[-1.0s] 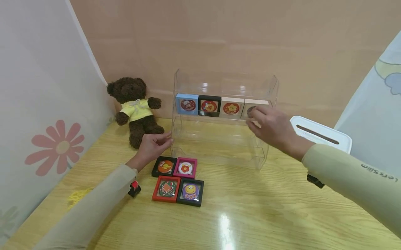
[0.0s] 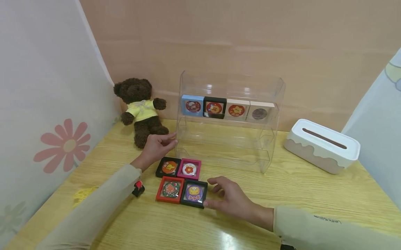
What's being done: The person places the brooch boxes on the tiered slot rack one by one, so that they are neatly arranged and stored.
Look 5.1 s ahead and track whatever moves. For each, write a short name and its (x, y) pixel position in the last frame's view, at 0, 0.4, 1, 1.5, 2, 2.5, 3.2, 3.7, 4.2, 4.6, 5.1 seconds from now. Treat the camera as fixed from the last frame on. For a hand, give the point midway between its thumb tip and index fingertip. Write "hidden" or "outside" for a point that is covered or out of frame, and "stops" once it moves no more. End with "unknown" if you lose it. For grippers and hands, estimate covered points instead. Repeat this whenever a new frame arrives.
black brooch box with purple badge: (194, 193) (195, 193) (196, 194) (199, 197) (210, 198) (215, 193) (222, 179) (224, 161) (216, 145) (209, 131) (204, 124)
right hand: (208, 195) (205, 193) (205, 197) (209, 200) (219, 197) (227, 191) (234, 177) (236, 158) (229, 141) (221, 129) (216, 122)

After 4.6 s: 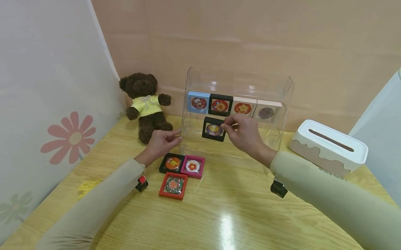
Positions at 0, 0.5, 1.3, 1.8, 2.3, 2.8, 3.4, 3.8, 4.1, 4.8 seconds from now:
black brooch box with purple badge: (214, 129) (210, 122) (202, 122) (197, 124) stops
right hand: (227, 127) (222, 120) (212, 119) (206, 121) (204, 122) (209, 128) (203, 170) stops

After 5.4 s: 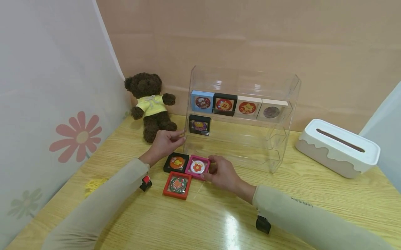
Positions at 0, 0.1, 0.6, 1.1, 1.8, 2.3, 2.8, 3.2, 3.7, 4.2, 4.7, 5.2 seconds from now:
magenta brooch box with flower badge: (198, 167) (198, 167) (201, 167) (203, 168) (206, 164) (215, 147) (223, 129) (224, 122) (222, 123) (221, 128) stops
right hand: (207, 169) (207, 168) (210, 169) (214, 167) (218, 162) (229, 145) (237, 125) (238, 118) (234, 120) (232, 124) stops

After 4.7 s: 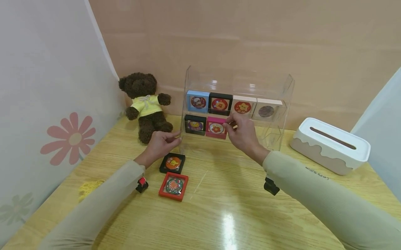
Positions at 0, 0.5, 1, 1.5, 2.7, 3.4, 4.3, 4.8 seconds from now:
red brooch box with dark green badge: (174, 186) (174, 186) (174, 186) (174, 186) (174, 185) (183, 193) (214, 189) (226, 175)
right hand: (228, 124) (228, 125) (207, 173) (194, 194) (182, 186) (191, 195) (226, 187) (241, 174)

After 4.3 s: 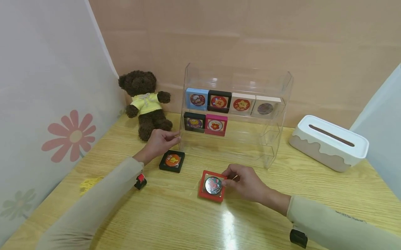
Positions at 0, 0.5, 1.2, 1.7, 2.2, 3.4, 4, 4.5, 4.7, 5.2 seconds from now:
red brooch box with dark green badge: (213, 186) (225, 172) (238, 141) (242, 126) (241, 124) (237, 128) stops
right hand: (225, 184) (239, 171) (255, 139) (261, 124) (258, 123) (252, 126) (253, 126) (234, 145) (224, 155) (194, 166)

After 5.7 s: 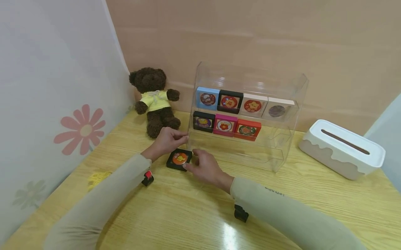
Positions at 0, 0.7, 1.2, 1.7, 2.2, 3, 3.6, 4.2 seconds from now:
black brooch box with orange-red badge: (180, 159) (182, 163) (186, 172) (192, 177) (218, 158) (270, 132) (283, 119) (274, 129)
right hand: (189, 158) (190, 162) (195, 172) (203, 176) (230, 157) (289, 131) (304, 120) (291, 128)

